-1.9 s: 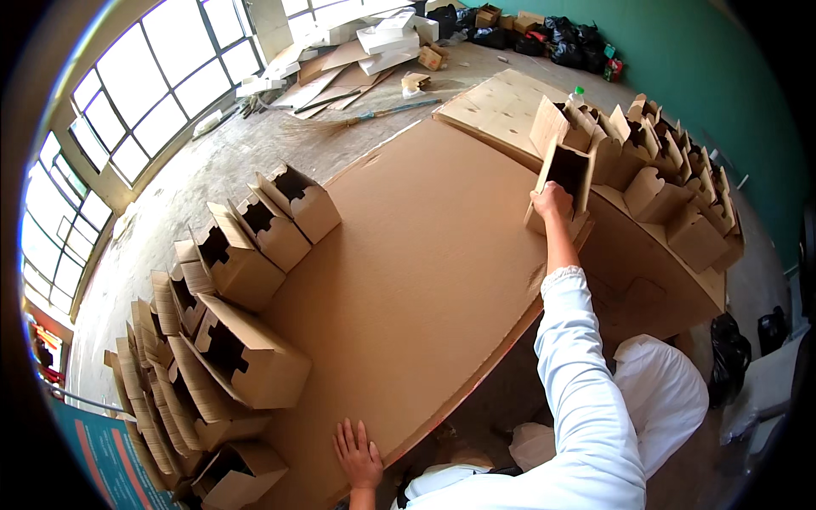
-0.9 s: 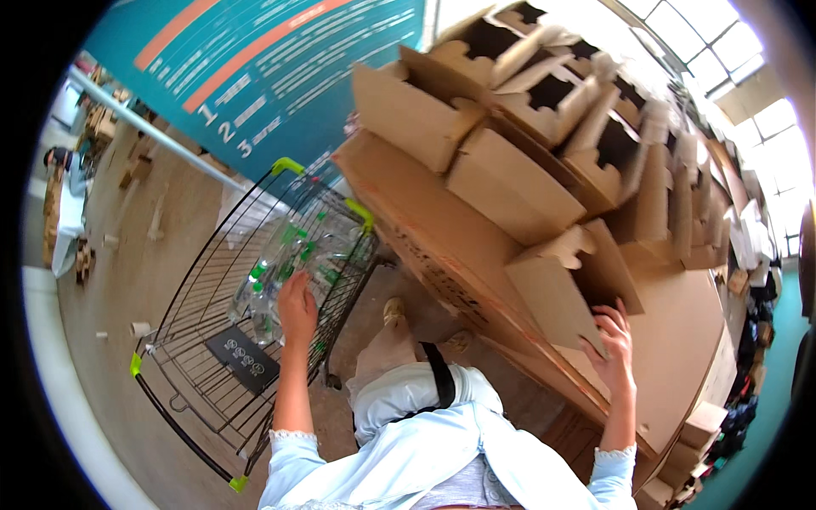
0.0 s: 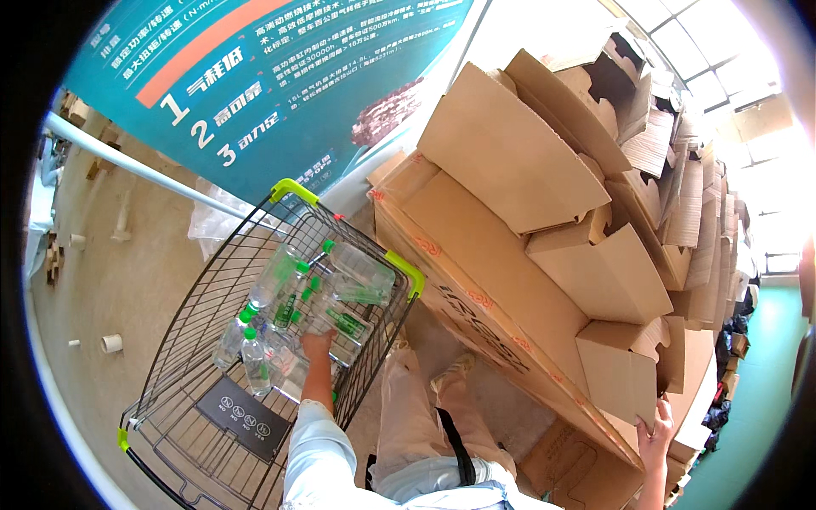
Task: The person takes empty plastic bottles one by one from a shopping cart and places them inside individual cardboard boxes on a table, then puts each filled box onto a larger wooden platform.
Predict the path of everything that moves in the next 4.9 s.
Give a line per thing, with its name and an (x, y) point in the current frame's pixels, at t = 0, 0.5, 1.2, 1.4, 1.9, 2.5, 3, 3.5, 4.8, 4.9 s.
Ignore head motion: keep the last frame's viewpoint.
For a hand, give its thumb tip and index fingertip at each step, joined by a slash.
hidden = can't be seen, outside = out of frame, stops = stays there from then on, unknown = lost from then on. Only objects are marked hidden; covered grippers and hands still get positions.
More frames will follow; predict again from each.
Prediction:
small brown cardboard box: (631, 367) (628, 347) (653, 337) (644, 348) (665, 339) (639, 340) (627, 329) (662, 361) (727, 262) (727, 262)
clear plastic bottle with green cap: (326, 342) (245, 297) (612, 329) (593, 323) (616, 315) (616, 315) hidden hidden hidden hidden
left hand: (335, 329)/(307, 337) (260, 296)/(239, 277) (588, 340)/(623, 309) (572, 331)/(600, 298) (597, 357)/(617, 309) (572, 314)/(605, 267) (570, 308)/(589, 276) (631, 335)/(649, 324) (560, 346)/(584, 332) (558, 343)/(583, 329)
right hand: (639, 421)/(642, 412) (614, 402)/(622, 387) (612, 373)/(617, 368) (618, 371)/(621, 369) (623, 356)/(649, 331) (615, 331)/(650, 294) (587, 344)/(612, 298) (623, 388)/(657, 372) (726, 365)/(736, 375) (710, 400)/(719, 412)

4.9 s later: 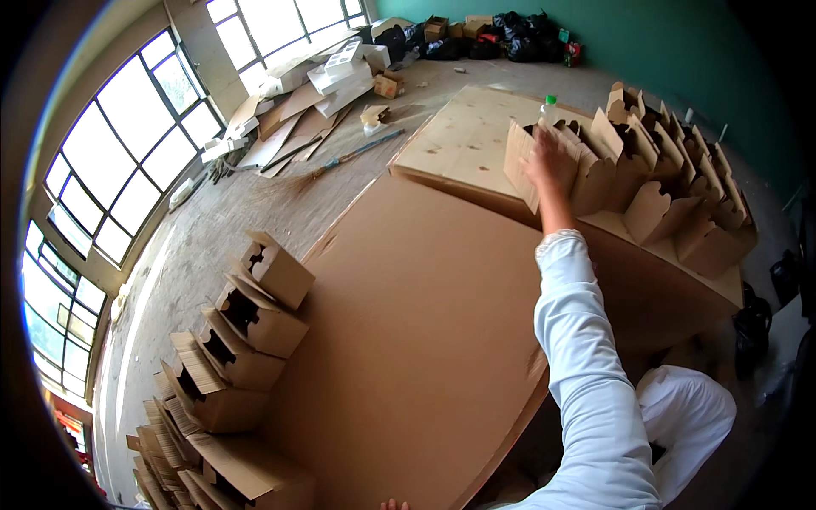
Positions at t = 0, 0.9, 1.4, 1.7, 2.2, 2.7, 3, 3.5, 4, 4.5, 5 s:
small brown cardboard box: (277, 270) (277, 270) (277, 270) (277, 270) (277, 270) (288, 271) (291, 281) (302, 307) stops
small brown cardboard box: (538, 166) (373, 446) outside outside outside outside outside outside outside outside outside
left hand: outside/(405, 503) outside/(423, 505) outside outside outside outside outside outside outside outside outside
right hand: (514, 156)/(529, 128) (437, 456)/(432, 455) outside outside (311, 286)/(292, 251) (302, 286)/(315, 268) (325, 312)/(338, 295) (341, 317)/(331, 283) outside outside (457, 500)/(441, 499)

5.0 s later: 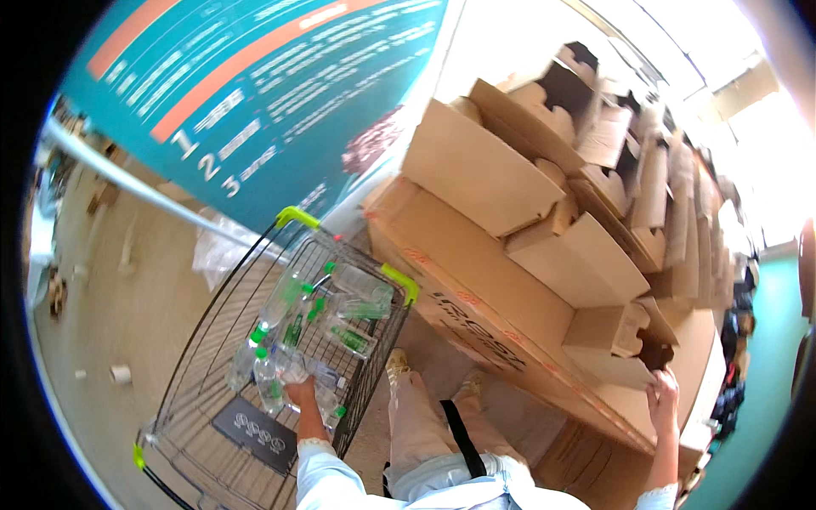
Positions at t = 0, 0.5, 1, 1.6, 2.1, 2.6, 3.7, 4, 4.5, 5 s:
small brown cardboard box: (618, 342) (622, 319) (611, 323) (633, 307) (607, 301) (596, 296) (708, 285) (718, 271) (719, 288) (719, 288)
clear plastic bottle with green cap: (293, 367) (247, 315) (662, 314) (629, 319) hidden hidden hidden hidden hidden hidden
left hand: (314, 374)/(286, 384) (251, 308)/(230, 297) (640, 335)/(658, 286) (614, 321)/(619, 277) (582, 286)/(599, 262) (574, 283)/(588, 267) (581, 371)/(598, 354) (575, 369)/(592, 352) (576, 349)/(594, 329) unknown
right hand: (648, 384)/(655, 374) (619, 365)/(626, 345) (609, 356)/(609, 346) (620, 348)/(648, 323) (609, 320)/(640, 278) (591, 329)/(614, 277) (692, 283)/(710, 287) (699, 263)/(713, 268) (703, 409)/(713, 419) (689, 414)/(695, 421)

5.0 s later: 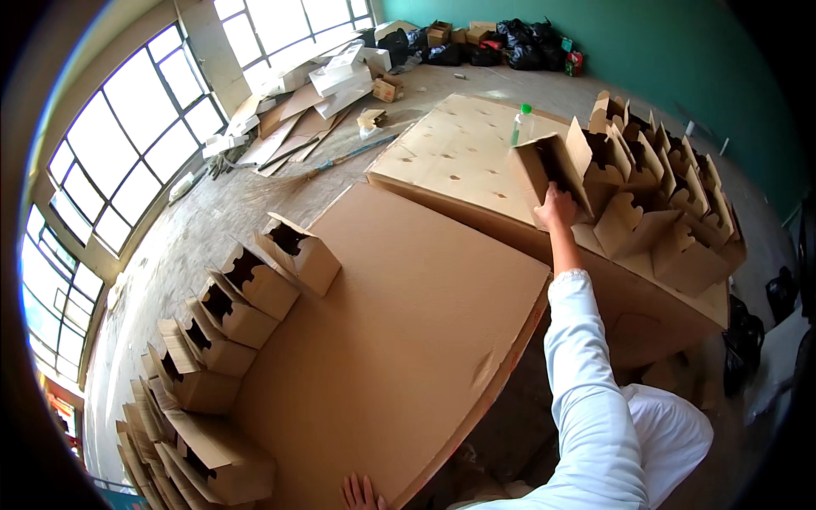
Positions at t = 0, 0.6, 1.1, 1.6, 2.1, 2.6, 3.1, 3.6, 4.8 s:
small brown cardboard box: (552, 178) (367, 442) (367, 508) (387, 455) (388, 476) outside outside stops
right hand: (537, 207)/(549, 187) (411, 460)/(380, 430) (413, 501)/(367, 487) (433, 441)/(410, 433) (431, 466)/(404, 458) outside outside outside outside

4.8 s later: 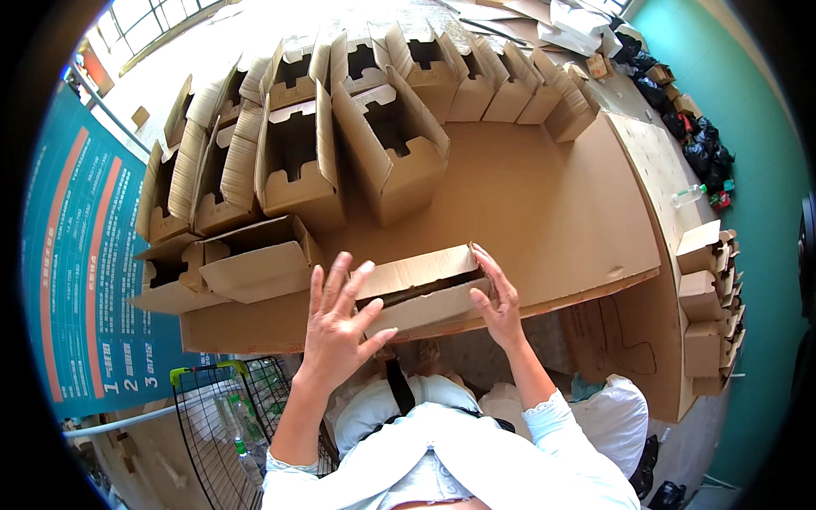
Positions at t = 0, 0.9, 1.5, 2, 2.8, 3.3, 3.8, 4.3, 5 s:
small brown cardboard box: (418, 291) (413, 295) (416, 296) (410, 291) (596, 200) (588, 108) (593, 100) stops
small brown cardboard box: (700, 295) (700, 295) (700, 295) (700, 295) (700, 295) (700, 295) (700, 295) (695, 277) (640, 208)
left hand: (391, 329)/(376, 310) (392, 339)/(371, 260) (372, 333)/(361, 313) (378, 343)/(375, 267) (529, 254)/(540, 212) (504, 278)/(506, 249) (495, 261)/(499, 235) (499, 236)/(503, 213) (505, 274)/(509, 260)
right hand: (472, 288)/(477, 257) (443, 314)/(440, 297) (462, 277)/(455, 270) (447, 314)/(418, 254) (592, 235)/(607, 209) (576, 125)/(592, 112) (576, 116)/(589, 105) (692, 271)/(703, 272) (645, 222)/(645, 225)

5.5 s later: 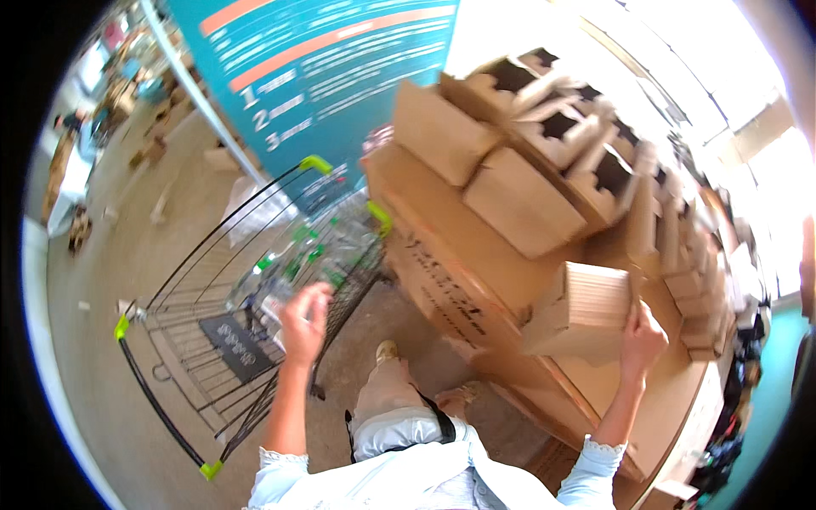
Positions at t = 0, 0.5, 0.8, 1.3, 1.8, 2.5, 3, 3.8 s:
small brown cardboard box: (580, 312) (617, 311) (595, 333) (595, 332) (589, 291) (589, 282) (594, 272) (556, 280)
clear plastic bottle with green cap: hidden (349, 289) (355, 299) (333, 301) (283, 199) (601, 278) (597, 285) hidden
left hand: (325, 297)/(330, 289) (306, 314)/(304, 314) (350, 304)/(356, 288) (334, 314)/(333, 292) (274, 190)/(278, 178) (570, 291)/(588, 256) (561, 285)/(572, 222) (510, 308)/(550, 261)
right hand: (634, 307)/(638, 299) (662, 308)/(672, 298) (633, 343)/(647, 321) (620, 389)/(630, 352) (595, 338)/(594, 331) (580, 319)/(584, 307) (589, 331)/(613, 316) (557, 318)/(581, 264)

